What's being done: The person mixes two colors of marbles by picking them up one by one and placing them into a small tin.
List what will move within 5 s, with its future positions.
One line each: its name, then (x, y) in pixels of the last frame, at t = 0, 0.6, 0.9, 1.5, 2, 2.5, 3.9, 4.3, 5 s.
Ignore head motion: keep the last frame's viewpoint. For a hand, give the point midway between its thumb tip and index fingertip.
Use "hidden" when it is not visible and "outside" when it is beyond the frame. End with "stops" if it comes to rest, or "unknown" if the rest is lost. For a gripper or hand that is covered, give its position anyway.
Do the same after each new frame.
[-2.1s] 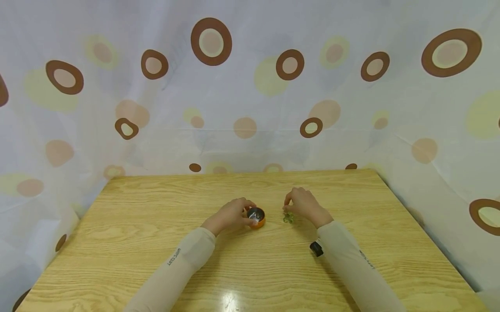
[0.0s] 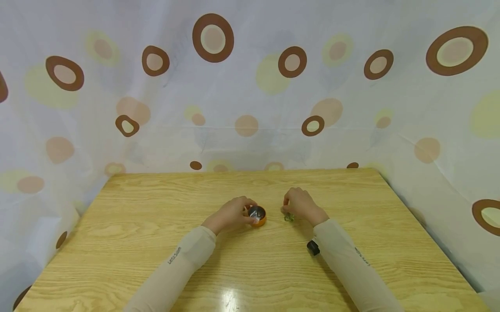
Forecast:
clear glass marble: (283, 210) (280, 205) (276, 204) (268, 205) (264, 205) (260, 207) (259, 206) hidden hidden
right hand: (287, 207) (284, 203) (280, 203) (273, 205) (269, 205) (266, 206) (264, 205) (268, 204) (276, 203)

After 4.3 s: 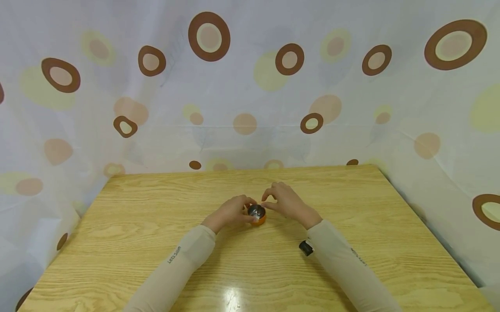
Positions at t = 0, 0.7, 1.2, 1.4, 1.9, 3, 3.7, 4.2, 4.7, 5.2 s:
right hand: (267, 203) (275, 201) (282, 201) (286, 201) (292, 202) stops

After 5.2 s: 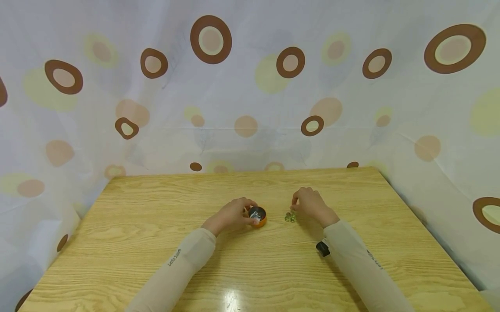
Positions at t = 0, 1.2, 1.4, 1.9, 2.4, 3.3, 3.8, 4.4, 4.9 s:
green glass marble: (292, 207) (278, 206) (276, 205) (268, 204) (262, 206) (258, 207) (257, 211) hidden hidden
right hand: (296, 205) (282, 205) (281, 204) (273, 203) (267, 206) (262, 208) (263, 206) (271, 203) (276, 203)

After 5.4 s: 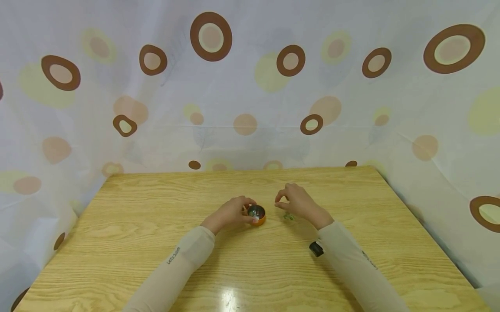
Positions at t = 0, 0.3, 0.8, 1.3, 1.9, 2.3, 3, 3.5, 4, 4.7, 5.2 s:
yellowish glass marble: hidden hidden hidden (292, 213) (292, 213) (292, 212) (294, 211) (292, 208) (286, 204) (276, 203) (268, 206)
right hand: (280, 203) (284, 204) (288, 207) (294, 208) (296, 210) (296, 210) (298, 209) (296, 206) (290, 203) (280, 202) (273, 205)

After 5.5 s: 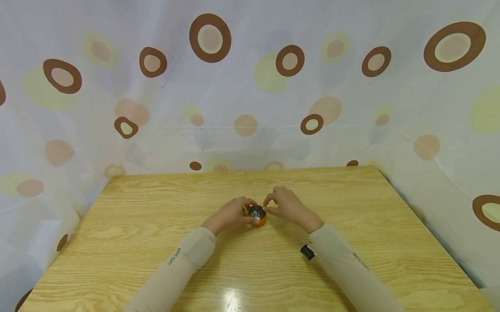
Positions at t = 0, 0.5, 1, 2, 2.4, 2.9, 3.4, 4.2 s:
right hand: (270, 206) (265, 206) (270, 203) (293, 196) (305, 197) (315, 200) (320, 203) (314, 199)

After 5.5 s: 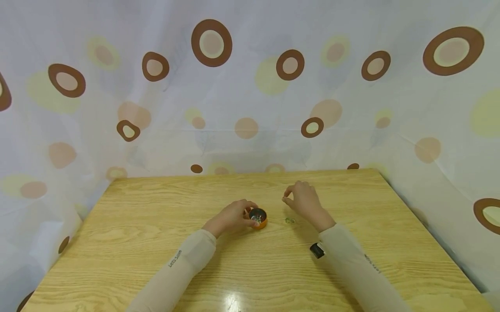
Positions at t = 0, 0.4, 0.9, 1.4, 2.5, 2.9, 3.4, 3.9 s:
yellowish glass marble: (284, 198) (276, 200) (270, 203) (261, 208) hidden hidden hidden hidden
right hand: (288, 198) (281, 200) (275, 203) (266, 207) (259, 211) (263, 209) (272, 206) (282, 207)

